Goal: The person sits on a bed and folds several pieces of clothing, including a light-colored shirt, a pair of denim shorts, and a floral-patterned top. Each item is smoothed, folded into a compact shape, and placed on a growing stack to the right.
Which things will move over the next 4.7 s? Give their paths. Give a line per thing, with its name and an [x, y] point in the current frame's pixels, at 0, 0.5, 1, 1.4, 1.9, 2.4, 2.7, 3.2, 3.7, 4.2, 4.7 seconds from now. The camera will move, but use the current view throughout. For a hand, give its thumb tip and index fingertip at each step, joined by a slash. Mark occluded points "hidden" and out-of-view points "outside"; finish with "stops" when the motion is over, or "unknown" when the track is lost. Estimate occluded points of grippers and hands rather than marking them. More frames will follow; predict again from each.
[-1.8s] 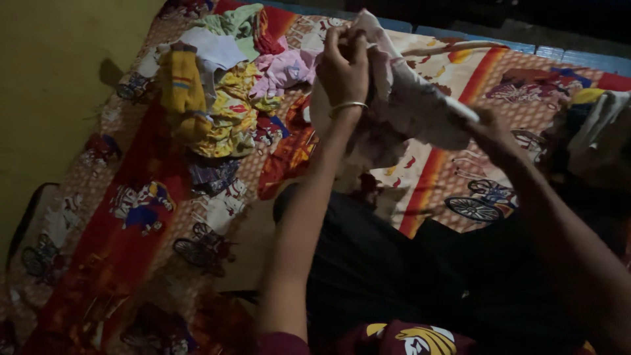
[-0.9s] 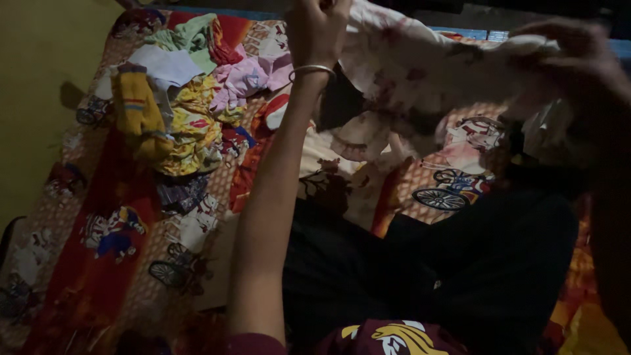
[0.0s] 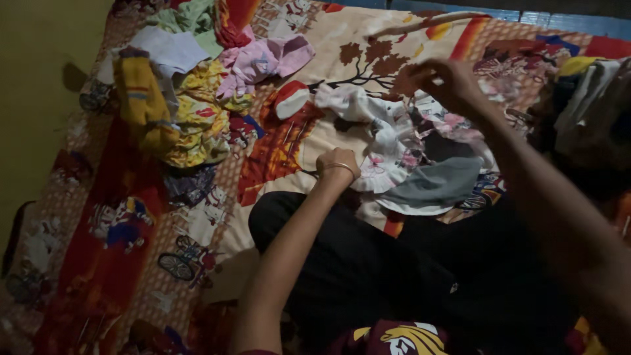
white floral top with grey panel: [414, 148] [416, 144] [415, 148] [414, 147] [408, 149] [412, 148] [411, 157] [413, 144] [413, 153] [413, 79] [427, 82]
left hand: [357, 167]/[350, 162] [401, 170]/[399, 148] [391, 163]/[392, 147] [391, 168]/[389, 154] [382, 174]/[366, 144] [359, 115]/[358, 112] [364, 125]/[364, 102] [354, 116]/[359, 97] [413, 102]/[432, 87] [333, 47]/[343, 30] [322, 55]/[323, 55]
right hand: [420, 82]/[414, 73] [421, 165]/[427, 162] [492, 132]/[479, 138] [471, 122]/[459, 127] [424, 156]/[421, 147] [501, 93]/[496, 80] [446, 106]/[449, 86] [452, 85]/[454, 67] [411, 123]/[397, 100] [510, 37]/[505, 27] [556, 13]/[553, 16]

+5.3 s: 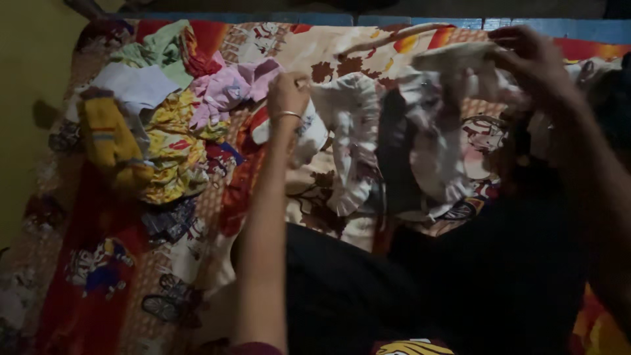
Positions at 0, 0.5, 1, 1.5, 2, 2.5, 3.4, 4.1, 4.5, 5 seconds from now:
white floral top with grey panel: [394, 138] [392, 143] stops
left hand: [310, 90]/[306, 84] [344, 170]/[326, 154] [336, 170]/[325, 162] [386, 188]/[382, 186] [362, 158]/[356, 155] [383, 131]/[380, 126] [382, 139]/[382, 134] [373, 123]/[373, 125] [381, 126]/[378, 131] [388, 128]/[387, 128]
right hand: [493, 59]/[493, 44] [446, 165]/[455, 159] [456, 163]/[461, 155] [426, 187]/[411, 179] [425, 160]/[421, 153] [396, 137]/[396, 126] [405, 145]/[399, 142] [414, 135]/[414, 130] [404, 149]/[407, 134] [403, 138]/[402, 129]

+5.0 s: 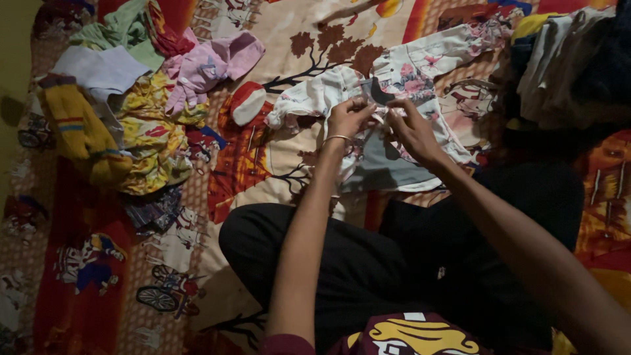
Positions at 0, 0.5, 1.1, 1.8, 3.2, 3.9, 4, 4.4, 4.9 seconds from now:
left hand: [373, 105]/[372, 105] [379, 124]/[373, 126] [375, 127]/[367, 128] [370, 123]/[366, 128] [327, 123]/[326, 124] [339, 132]/[341, 119] [354, 131]/[356, 117] [356, 123]/[356, 124] [368, 127]/[366, 125]
right hand: [389, 116]/[388, 106] [398, 101]/[394, 98] [389, 123]/[387, 129] [376, 139]/[376, 127] [428, 125]/[427, 119] [386, 143]/[374, 122] [388, 144]/[373, 125] [398, 148]/[394, 125] [390, 128]/[394, 125]

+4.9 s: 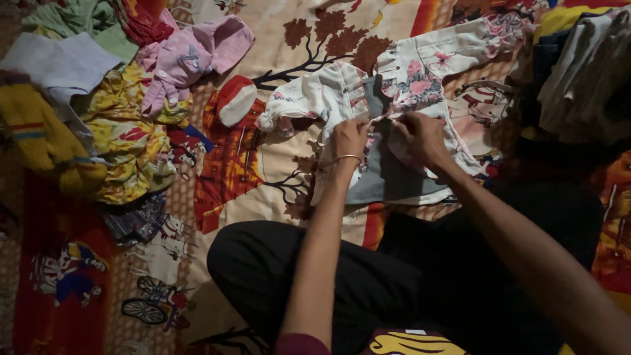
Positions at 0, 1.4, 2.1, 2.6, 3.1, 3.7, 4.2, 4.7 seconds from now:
left hand: [368, 123]/[366, 120] [405, 119]/[401, 116] [376, 123]/[374, 99] [374, 126]/[379, 89] [369, 121]/[374, 86] [370, 119]/[369, 94] [375, 119]/[377, 100] [375, 111]/[382, 103]
right hand: [392, 124]/[397, 121] [386, 125]/[382, 115] [394, 113]/[388, 112] [392, 121]/[393, 119] [388, 123]/[387, 118] [385, 121]/[385, 119] [387, 116]/[391, 112] [391, 114]/[398, 110]

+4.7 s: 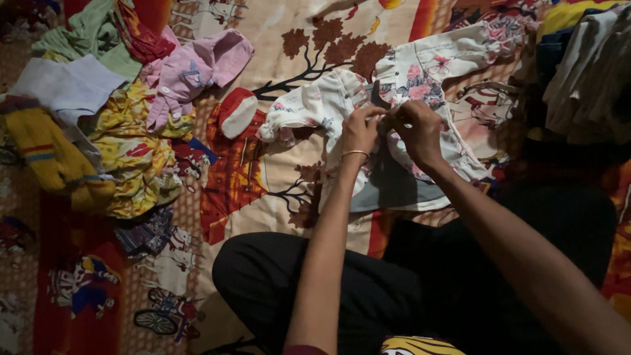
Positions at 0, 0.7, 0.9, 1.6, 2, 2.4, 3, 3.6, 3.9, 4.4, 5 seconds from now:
white floral top with grey panel: [385, 133] [385, 131] [386, 128] [387, 127] [383, 132] [384, 137] [403, 151] [371, 142] [358, 84] [376, 72] [376, 100]
left hand: [376, 116]/[382, 108] [369, 110]/[368, 109] [372, 107]/[371, 105] [367, 106]/[360, 102] [334, 92]/[323, 73] [333, 110]/[326, 92] [353, 130]/[386, 101] [326, 95]/[346, 58] [272, 29]/[280, 8] [310, 109]/[315, 113] [361, 171]/[361, 157]
right hand: [391, 119]/[398, 115] [396, 125]/[399, 126] [391, 123]/[392, 125] [402, 129]/[400, 134] [442, 73]/[449, 73] [418, 71]/[427, 44] [403, 95]/[383, 82] [392, 136]/[389, 122] [441, 16]/[445, 11] [425, 122]/[422, 118] [393, 174]/[394, 159]

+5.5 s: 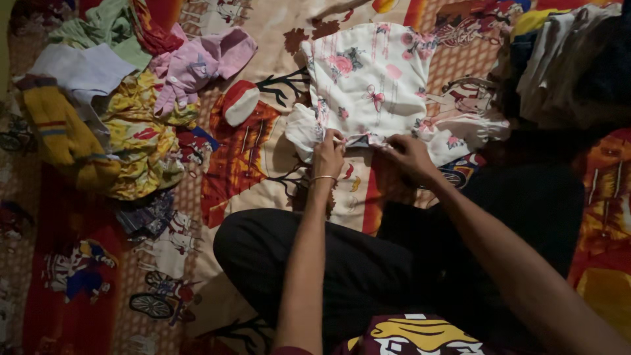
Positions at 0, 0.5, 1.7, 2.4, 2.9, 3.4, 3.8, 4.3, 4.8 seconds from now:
left hand: [340, 146]/[340, 137] [345, 145]/[351, 137] [367, 150]/[359, 135] [356, 140]/[359, 132] [365, 136]/[363, 129] [369, 140]/[369, 134] [367, 138]/[366, 134] [371, 140]/[368, 136] [371, 142]/[371, 137]
right hand: [383, 152]/[386, 144] [396, 143]/[393, 135] [379, 140]/[379, 137] [387, 143]/[387, 138] [377, 145]/[379, 138] stops

